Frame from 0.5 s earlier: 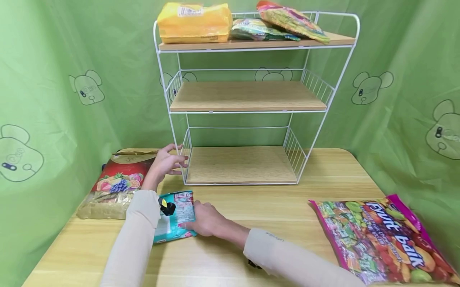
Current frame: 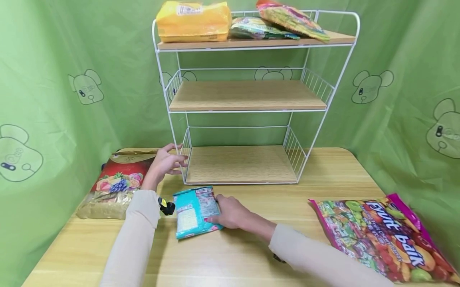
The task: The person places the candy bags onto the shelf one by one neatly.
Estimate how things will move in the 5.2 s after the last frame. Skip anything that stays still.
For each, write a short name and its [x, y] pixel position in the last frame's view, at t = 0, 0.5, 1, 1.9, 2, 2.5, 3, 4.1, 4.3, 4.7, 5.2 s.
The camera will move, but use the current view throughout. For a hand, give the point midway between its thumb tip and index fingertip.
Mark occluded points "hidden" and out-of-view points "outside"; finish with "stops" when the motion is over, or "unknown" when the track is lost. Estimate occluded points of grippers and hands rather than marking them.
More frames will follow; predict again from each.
teal Fox's mint candy bag: [197, 212] [226, 210] [241, 209] [237, 211] [237, 211] [236, 211] [236, 210] [241, 203] [242, 201] [246, 209] [247, 209]
right hand: [223, 209] [252, 205] [265, 205] [252, 208] [251, 210] [254, 218] [254, 217] [257, 202] [257, 195] [261, 189] [265, 186]

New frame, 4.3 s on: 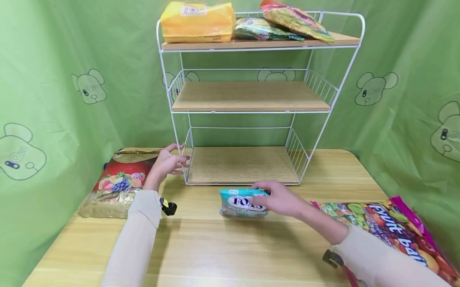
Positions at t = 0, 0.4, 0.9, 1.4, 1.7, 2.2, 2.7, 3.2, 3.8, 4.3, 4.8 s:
teal Fox's mint candy bag: [244, 203] [248, 210] [249, 210] [248, 206] stops
right hand: [259, 196] [263, 190] [267, 187] [265, 180] [269, 177] [274, 190] [271, 197] [270, 198] [270, 201] [272, 196] [272, 193]

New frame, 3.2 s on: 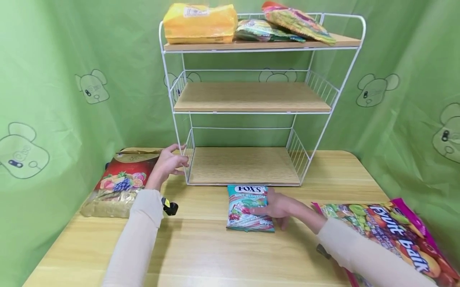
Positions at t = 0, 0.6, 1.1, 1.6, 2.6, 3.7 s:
teal Fox's mint candy bag: [249, 208] [250, 208] [251, 208] [251, 206] [251, 204] [254, 193]
right hand: [271, 199] [270, 202] [273, 197] [273, 194] [269, 196] [275, 181]

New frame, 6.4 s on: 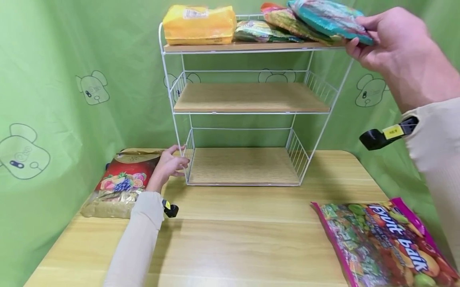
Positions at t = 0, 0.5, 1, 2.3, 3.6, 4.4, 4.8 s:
teal Fox's mint candy bag: [329, 19] hidden hidden [319, 18] [312, 16] [314, 16] [325, 22]

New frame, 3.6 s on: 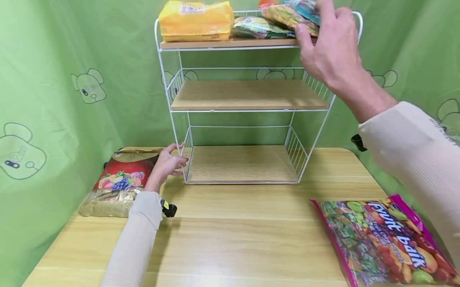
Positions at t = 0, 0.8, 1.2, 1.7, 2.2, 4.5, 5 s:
teal Fox's mint candy bag: [310, 11] [312, 11] [324, 17] stops
large pink fruit candy bag: [380, 239] [380, 239] [380, 239] [380, 239] [380, 239] hidden [354, 233]
right hand: [319, 19] [323, 15] [339, 9] [363, 37] [371, 88] unknown

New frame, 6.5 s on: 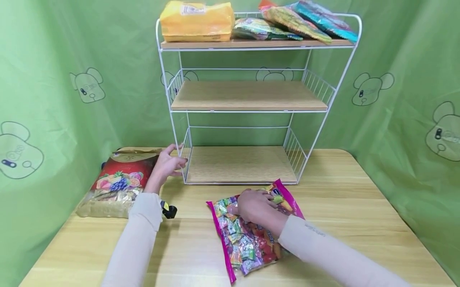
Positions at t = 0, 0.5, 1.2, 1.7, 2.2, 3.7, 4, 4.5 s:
large pink fruit candy bag: [260, 229] [261, 228] [261, 228] [261, 228] [262, 228] [255, 221] [251, 216] [250, 215]
right hand: [251, 199] [260, 192] [289, 202] [290, 205] [287, 202] [271, 185] [262, 184] [260, 181]

